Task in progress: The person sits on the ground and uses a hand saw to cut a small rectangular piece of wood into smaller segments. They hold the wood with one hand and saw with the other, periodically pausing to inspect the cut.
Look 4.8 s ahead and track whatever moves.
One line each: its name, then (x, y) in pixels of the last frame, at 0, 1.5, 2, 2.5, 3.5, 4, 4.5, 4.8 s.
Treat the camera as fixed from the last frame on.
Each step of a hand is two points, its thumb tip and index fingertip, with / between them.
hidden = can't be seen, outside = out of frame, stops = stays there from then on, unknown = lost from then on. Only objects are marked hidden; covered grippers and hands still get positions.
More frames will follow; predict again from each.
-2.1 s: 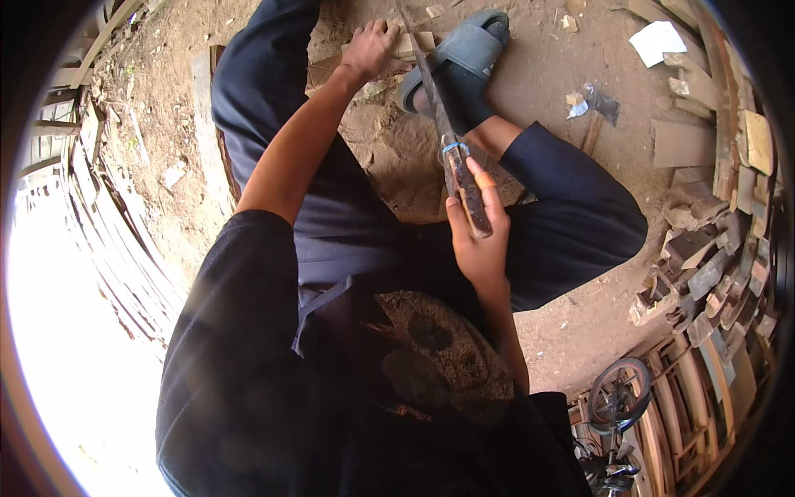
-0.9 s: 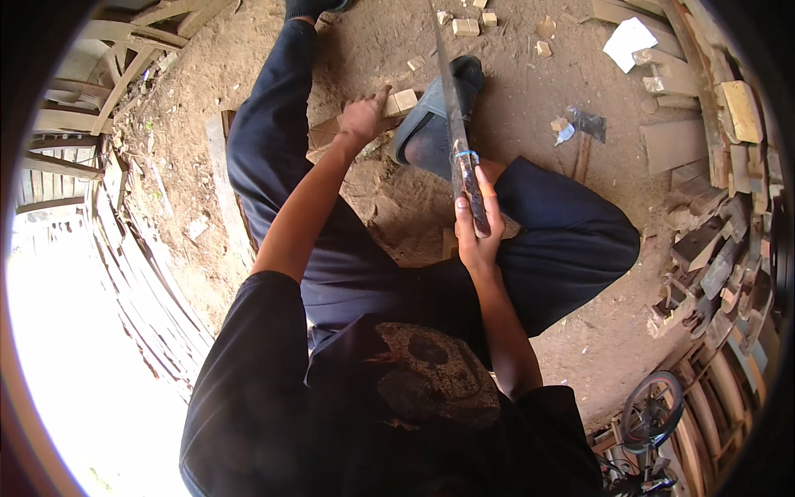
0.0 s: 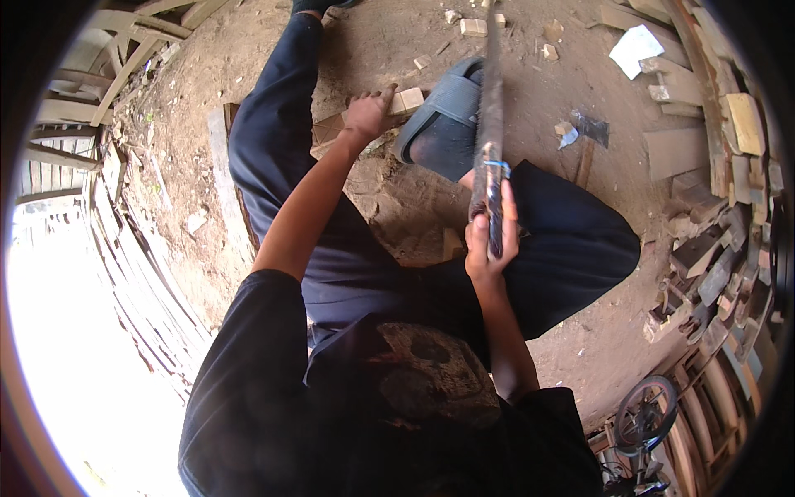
hand saw: (492, 143) (519, 116) (518, 116) (509, 112) (457, 195) (448, 200) (434, 189) (428, 179)
rectangular wood piece with a nail: (399, 103) hidden (445, 71) (438, 74) (394, 104) stops
left hand: (402, 119)/(395, 83) (467, 90)/(460, 58) (469, 87)/(464, 67) (463, 88)/(460, 74) (386, 114)/(387, 102) (392, 124)/(376, 98) (395, 122)/(376, 99) (403, 123)/(381, 101)
right hand: (482, 214)/(505, 183) (545, 156)/(534, 171) (539, 157)/(526, 149) (529, 155)/(518, 147) (478, 258)/(480, 230) (466, 261)/(468, 234) (449, 247)/(454, 223) (441, 237)/(451, 212)

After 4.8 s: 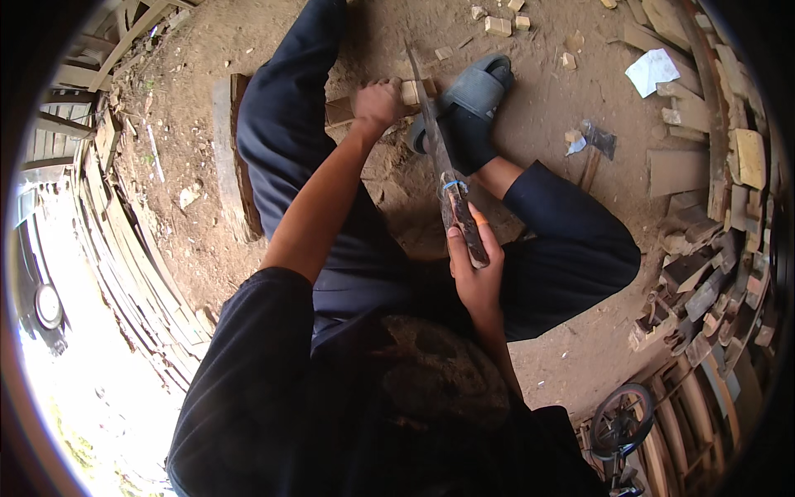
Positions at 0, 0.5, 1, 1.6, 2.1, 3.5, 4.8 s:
hand saw: (445, 171) (443, 190) (449, 204) (461, 249) (473, 239) (460, 214) (465, 225)
right hand: (454, 231)/(464, 207) (448, 252)/(460, 220) (452, 271)/(466, 237) (465, 310)/(483, 272) (481, 310)/(495, 267) (468, 281)/(478, 245) (474, 289)/(482, 252)

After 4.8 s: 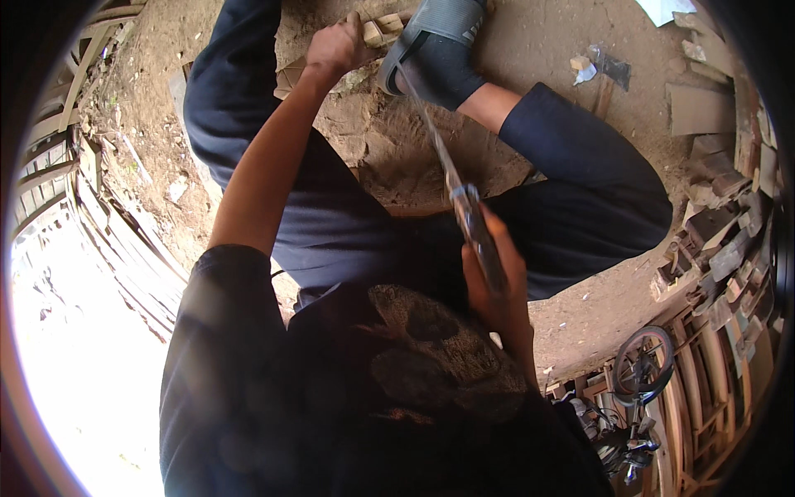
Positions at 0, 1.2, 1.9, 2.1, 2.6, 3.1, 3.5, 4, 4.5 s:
hand saw: (455, 180) (473, 203) (457, 185) (467, 213) (440, 184) (466, 220) (461, 207) (456, 206) (450, 191)
right hand: (470, 254)/(478, 209) (484, 282)/(499, 234) (474, 269)/(482, 219) (479, 292)/(495, 244) (465, 275)/(474, 226) (476, 290)/(489, 244) (478, 285)/(491, 237) (469, 280)/(481, 231) (467, 278)/(480, 230)

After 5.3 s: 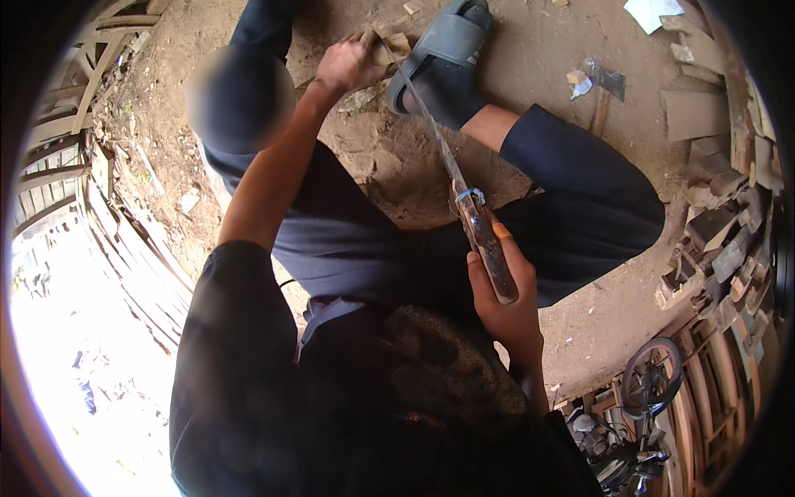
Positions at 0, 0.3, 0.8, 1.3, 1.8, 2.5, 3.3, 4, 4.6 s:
hand saw: (458, 181) (448, 168) (445, 168) (456, 216) (440, 169) (447, 187) (446, 192) (431, 144) (441, 180)
right hand: (476, 261)/(483, 223) (467, 243)/(472, 204) (464, 246)/(476, 192) (472, 289)/(490, 241) (466, 244)/(469, 209) (467, 251)/(471, 221) (464, 255)/(470, 221) (448, 220)/(455, 190) (456, 236)/(465, 206)

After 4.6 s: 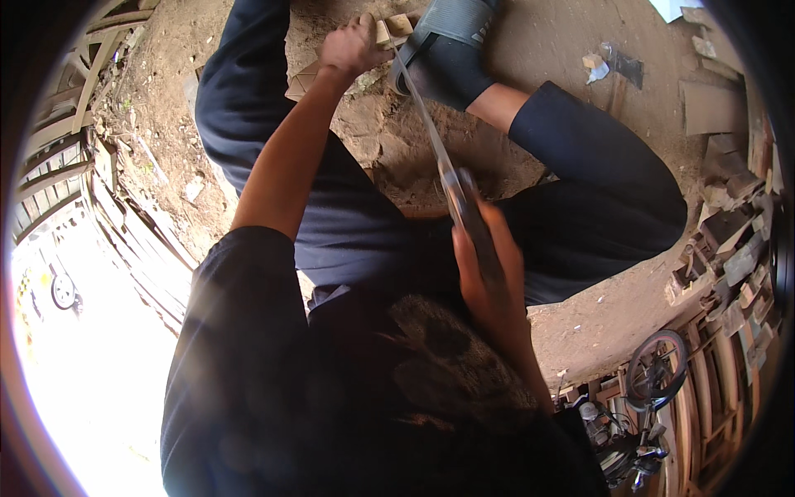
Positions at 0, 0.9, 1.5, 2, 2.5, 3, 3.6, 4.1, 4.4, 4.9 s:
hand saw: (447, 168) (457, 202) (461, 201) (451, 150) (461, 219) (441, 141) (452, 160) (459, 204) (452, 195) (442, 163)
right hand: (463, 228)/(472, 196) (452, 271)/(468, 239) (471, 252)/(479, 226) (475, 233)/(479, 205) (470, 273)/(482, 241) (462, 235)/(467, 205) (472, 234)/(475, 216) (473, 261)/(478, 235) (464, 258)/(475, 230) (454, 248)/(466, 217)

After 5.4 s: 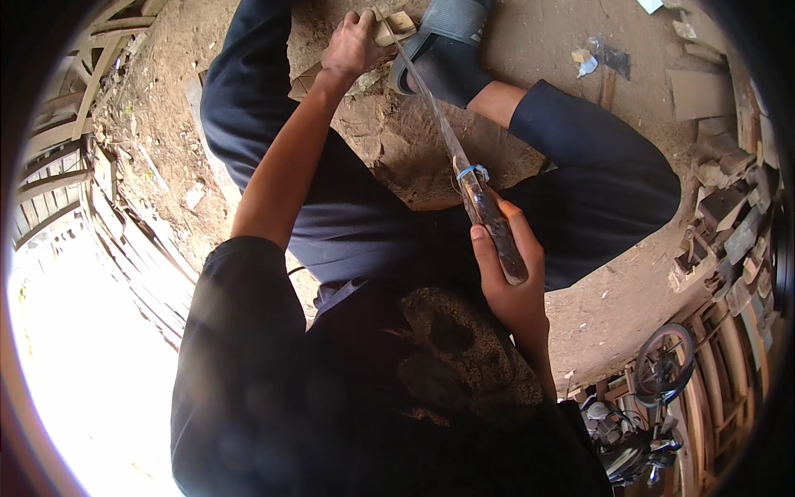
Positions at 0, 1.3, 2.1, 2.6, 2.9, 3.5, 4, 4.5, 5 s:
hand saw: (458, 157) (465, 193) (441, 142) (464, 204) (601, 145) (540, 49) stops
rectangular wood piece with a nail: (385, 31) (379, 36) (378, 32) (379, 34) (379, 34) (407, 113) (443, 120) (436, 117) (430, 102)
left hand: (390, 46)/(374, 18) (386, 57)/(358, 37) (383, 56)/(359, 33) (382, 52)/(358, 30) (382, 50)/(358, 34) (433, 117)/(411, 87) (476, 142)/(448, 103) (466, 138)/(442, 99) (468, 128)/(452, 69)
right hand: (479, 228)/(482, 199) (475, 256)/(489, 216) (460, 228)/(468, 194) (482, 270)/(493, 230) (626, 247)/(617, 207) (576, 84)/(567, 91) (564, 79)/(554, 83) (559, 78)/(557, 94) (557, 79)/(555, 95)

